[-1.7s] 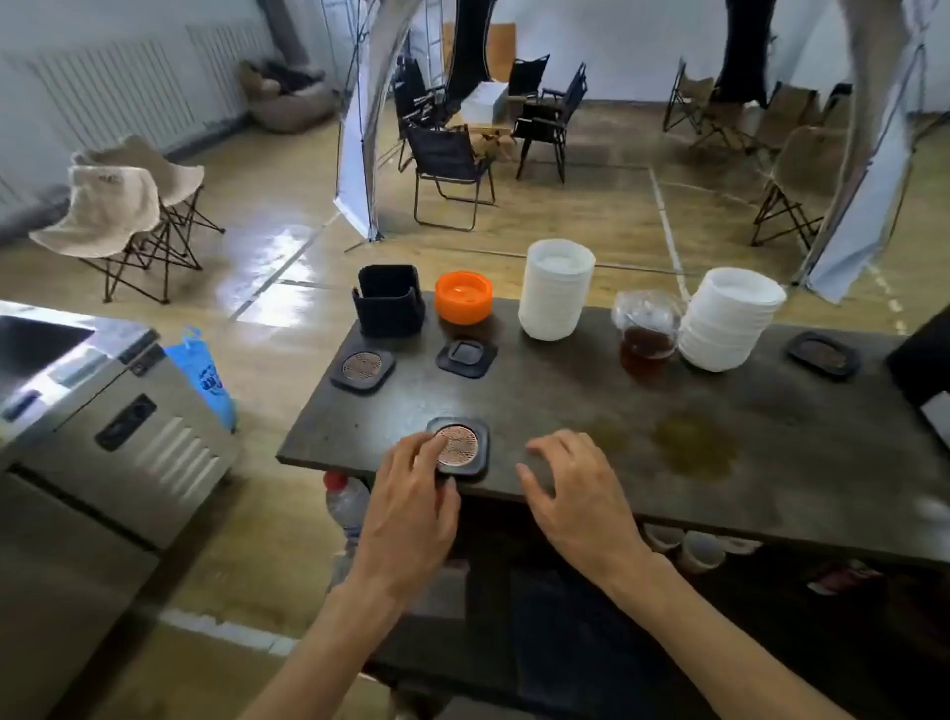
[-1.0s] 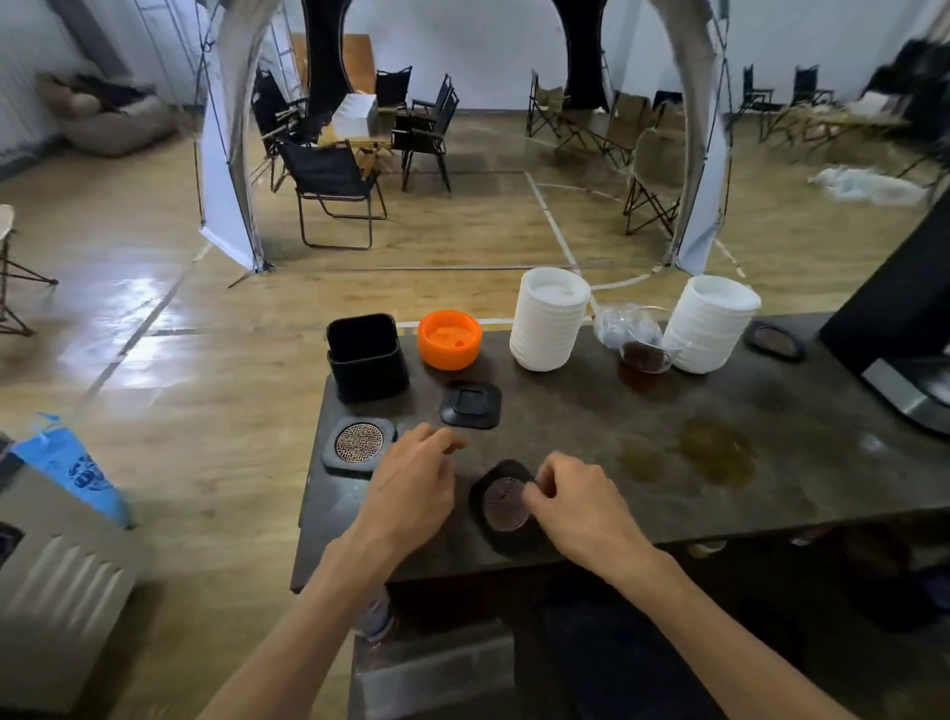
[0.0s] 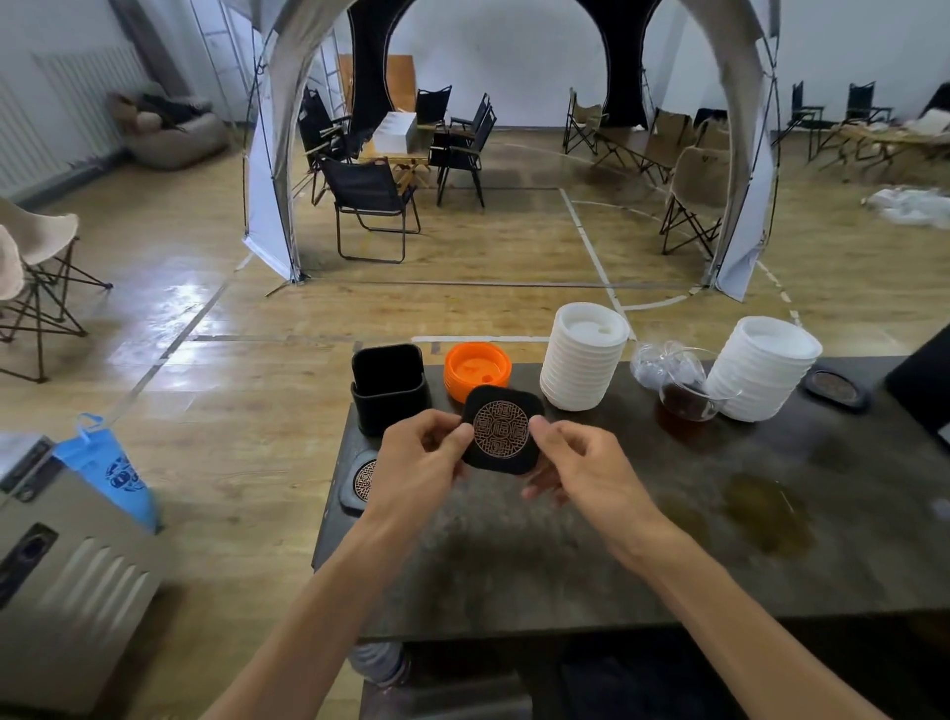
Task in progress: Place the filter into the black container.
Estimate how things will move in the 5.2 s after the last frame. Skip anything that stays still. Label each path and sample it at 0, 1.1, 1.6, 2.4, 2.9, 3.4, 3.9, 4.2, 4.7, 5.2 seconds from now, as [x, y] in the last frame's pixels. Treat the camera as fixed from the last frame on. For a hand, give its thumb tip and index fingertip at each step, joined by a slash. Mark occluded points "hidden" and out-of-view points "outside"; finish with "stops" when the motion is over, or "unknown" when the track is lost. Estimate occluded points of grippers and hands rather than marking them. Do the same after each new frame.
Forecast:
black square filter with copper patterned center: [502, 429] [380, 360] [385, 384] hidden hidden hidden hidden hidden hidden hidden
black square filter with copper patterned center: [364, 481] [364, 481] [364, 481] [364, 481] [381, 461] [377, 349] [381, 374] [384, 384] [390, 390] [390, 390]
left hand: [465, 425]/[473, 433] [349, 367]/[337, 386] [357, 381]/[342, 392] [344, 453]/[348, 460] [355, 450]/[352, 456] [344, 336]/[349, 357] [350, 381]/[339, 395] [360, 385]/[351, 407] [354, 372]/[342, 382] [479, 426]/[468, 425]
right hand: [528, 423]/[519, 450] [418, 353]/[431, 356] [411, 367]/[420, 386] [426, 442]/[426, 455] [406, 444]/[411, 437] [415, 348]/[412, 345] [419, 362]/[410, 373] [404, 376]/[410, 392] [418, 366]/[422, 388] [522, 422]/[520, 439]

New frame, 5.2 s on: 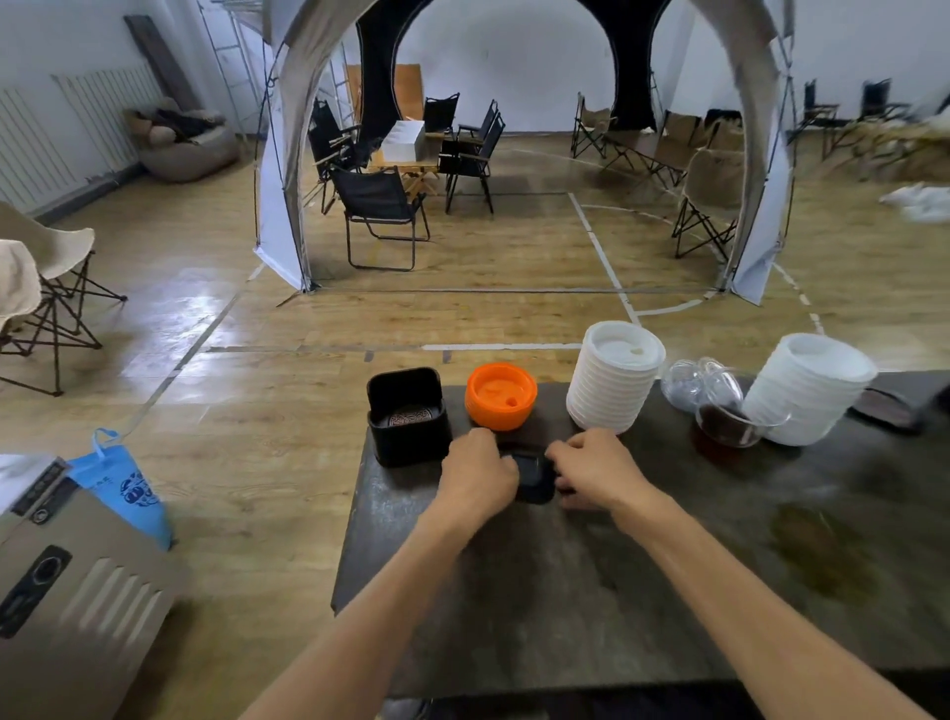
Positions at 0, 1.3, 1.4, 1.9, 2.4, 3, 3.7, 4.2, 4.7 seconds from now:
black square filter with copper patterned center: [531, 475] [547, 475] [550, 473] [545, 484] [532, 462] [465, 409] [404, 403] [406, 412] [407, 410]
left hand: [505, 454]/[493, 452] [524, 490]/[540, 485] [530, 495]/[543, 485] [514, 465]/[525, 464] [535, 479]/[511, 461] [436, 405]/[431, 400] [369, 404]/[371, 422] [372, 394]/[373, 437] [369, 404]/[384, 418]
right hand: [551, 449]/[549, 467] [562, 476]/[551, 490] [565, 472]/[556, 486] [560, 479]/[552, 492] [559, 465]/[544, 485] [495, 394]/[505, 398] [434, 387]/[435, 394] [438, 392]/[436, 406] [439, 408]/[432, 406]

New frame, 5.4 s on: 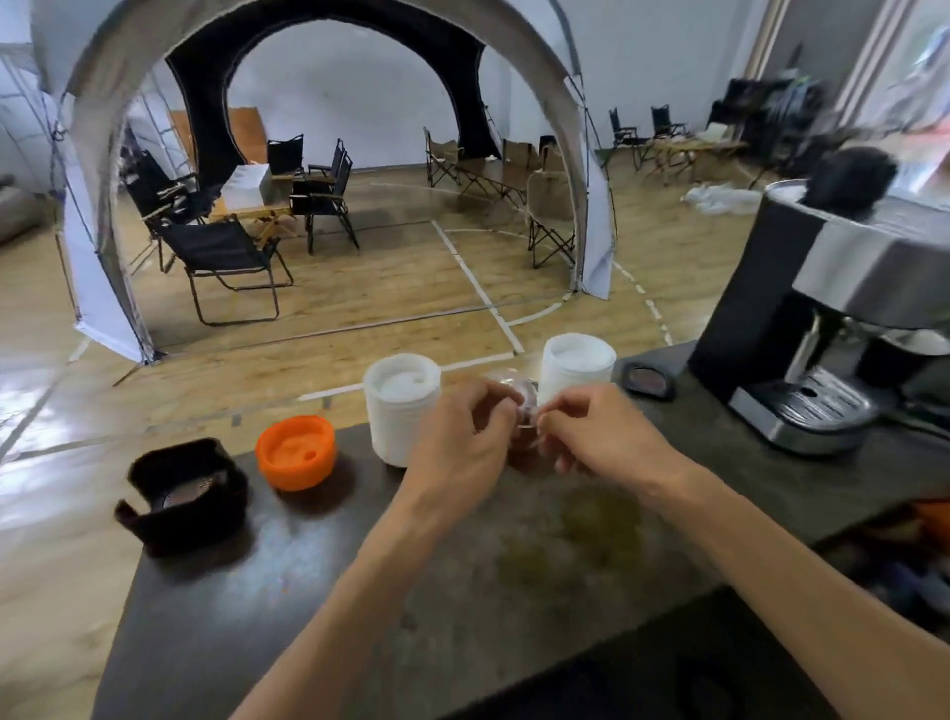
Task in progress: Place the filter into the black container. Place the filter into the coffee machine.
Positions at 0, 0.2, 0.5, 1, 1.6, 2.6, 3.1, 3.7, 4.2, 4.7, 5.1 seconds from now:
black square filter with copper patterned center: [647, 382] [647, 382] [647, 382] [640, 384] [693, 408] [147, 473] [183, 487] [188, 488] [188, 488] hidden hidden
left hand: [507, 401]/[525, 402] [633, 404]/[650, 402] [657, 407]/[650, 397] [655, 409]/[657, 395] [676, 397]/[677, 399] [81, 490]/[98, 506] [135, 491]/[120, 521] [116, 503]/[132, 489] [438, 585]/[426, 558] [768, 589]/[746, 554] outside/[937, 507]
right hand: [541, 415]/[530, 427] [644, 408]/[635, 420] [687, 389]/[675, 390] [648, 385]/[640, 365] [697, 385]/[691, 367] [180, 455]/[190, 474] [207, 466]/[232, 460] [249, 468]/[265, 496] [515, 571]/[505, 540] [869, 577]/[842, 539] outside

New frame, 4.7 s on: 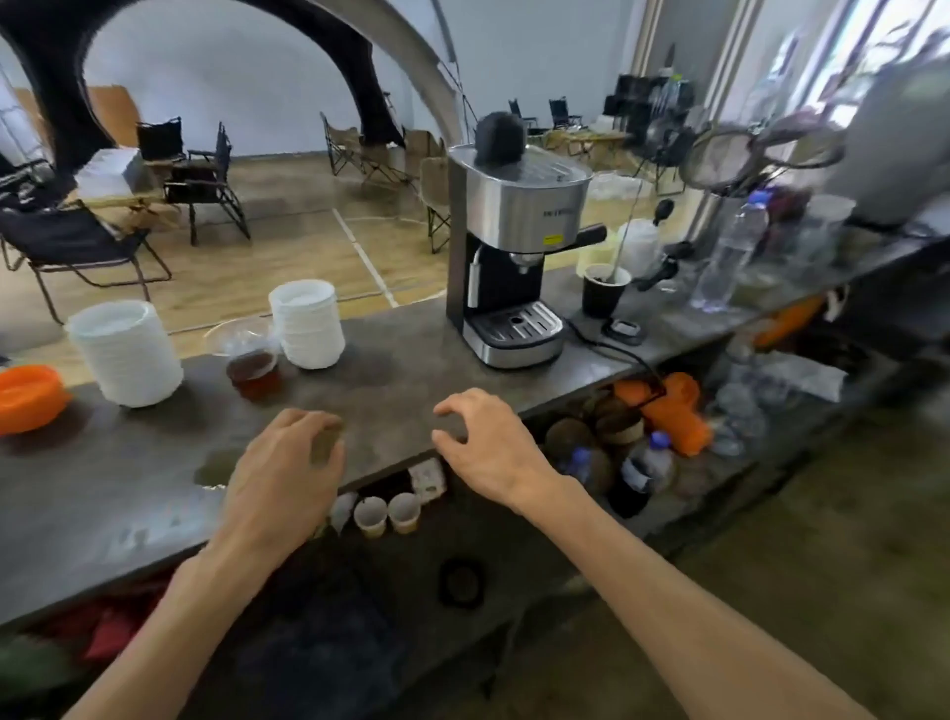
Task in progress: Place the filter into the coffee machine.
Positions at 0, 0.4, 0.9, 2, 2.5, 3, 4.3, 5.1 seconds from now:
black square filter with copper patterned center: [622, 331] [622, 331] [622, 331] [640, 324] [614, 333] [429, 403] outside outside
left hand: [342, 441]/[341, 421] [502, 392]/[498, 376] [622, 324]/[616, 320] [625, 305]/[627, 307] [590, 331]/[593, 321] [392, 395]/[396, 386] outside outside
right hand: [434, 428]/[436, 408] [570, 404]/[569, 385] [657, 335]/[650, 341] [647, 324]/[660, 318] [623, 337]/[625, 323] [447, 381]/[432, 385] outside outside

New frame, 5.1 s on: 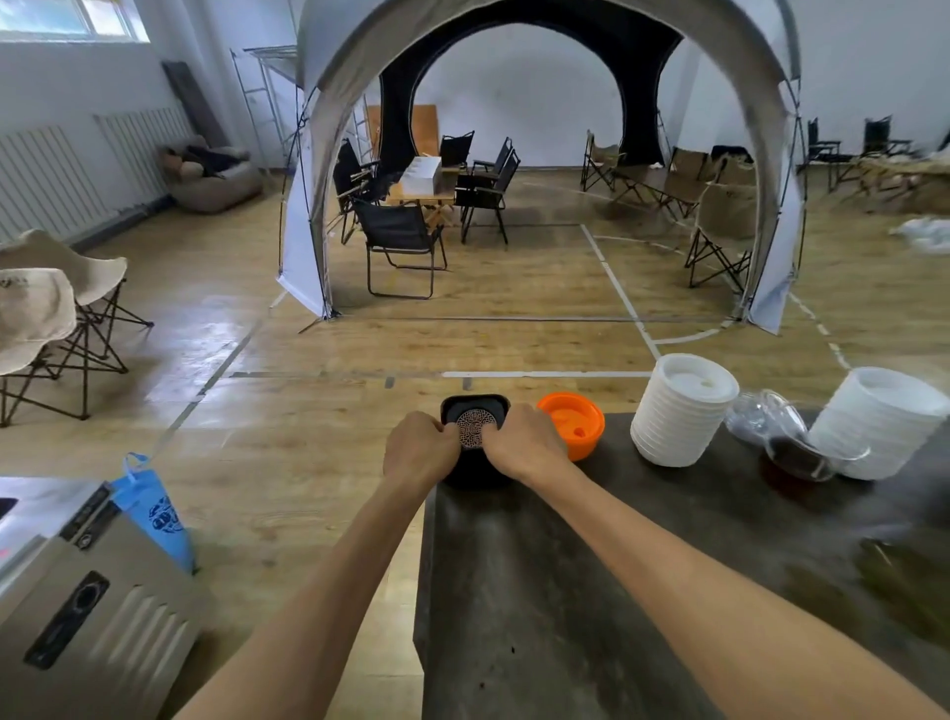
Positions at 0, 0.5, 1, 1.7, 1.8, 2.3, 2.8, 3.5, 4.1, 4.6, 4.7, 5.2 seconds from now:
black square filter with copper patterned center: outside outside outside outside outside outside outside [570, 477] [474, 418] [474, 428] stops
left hand: [449, 429]/[449, 457] [455, 424]/[445, 430] [764, 520]/[763, 514] outside outside outside outside [528, 481]/[544, 510] [442, 415]/[444, 430] [449, 422]/[439, 449] [450, 419]/[438, 447] [447, 426]/[428, 443]
right hand: [490, 421]/[507, 426] [496, 424]/[508, 431] [782, 510]/[773, 499] outside outside outside outside [604, 459]/[611, 493] [505, 413]/[510, 419] [499, 425]/[505, 434] [497, 423]/[503, 431] [488, 429]/[505, 428]

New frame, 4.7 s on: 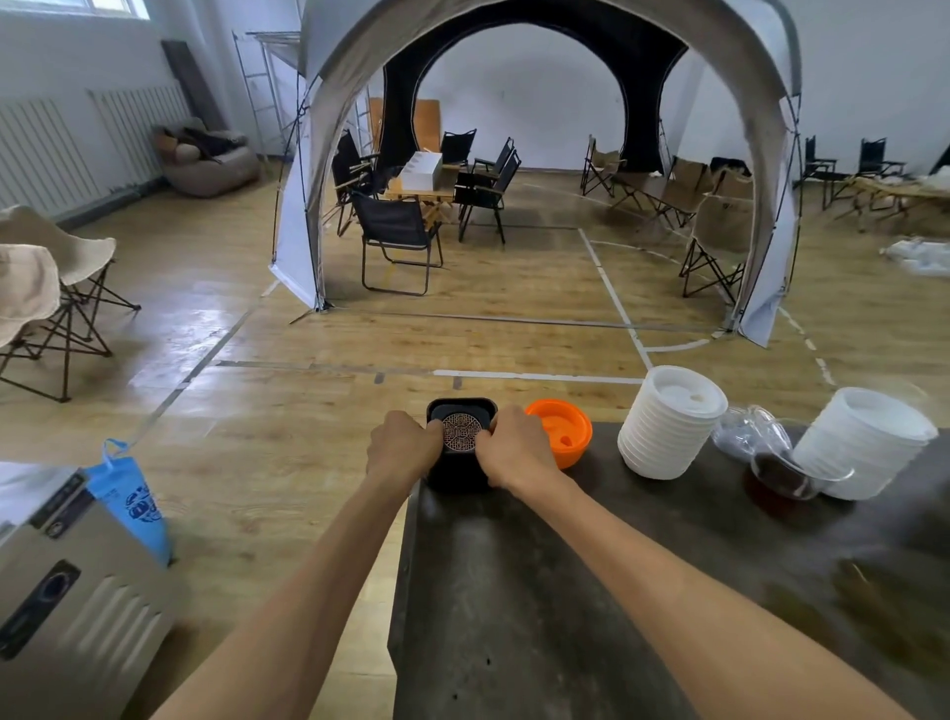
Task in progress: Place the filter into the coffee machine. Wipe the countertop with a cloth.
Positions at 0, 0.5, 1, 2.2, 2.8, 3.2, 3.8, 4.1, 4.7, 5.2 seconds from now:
dark blue-gray cloth: outside outside outside outside outside outside outside outside outside [853, 667]
left hand: [437, 422]/[424, 450] [434, 429]/[414, 445] [429, 425]/[415, 442] [451, 476]/[445, 395] [469, 482]/[443, 406] [740, 649]/[731, 587] outside outside outside [825, 610]/[833, 581]
right hand: [484, 428]/[490, 436] [475, 434]/[493, 434] [481, 432]/[499, 419] [473, 470]/[475, 414] [506, 495]/[511, 415] [746, 667]/[724, 574] outside outside/[708, 719] outside [932, 634]/[917, 591]

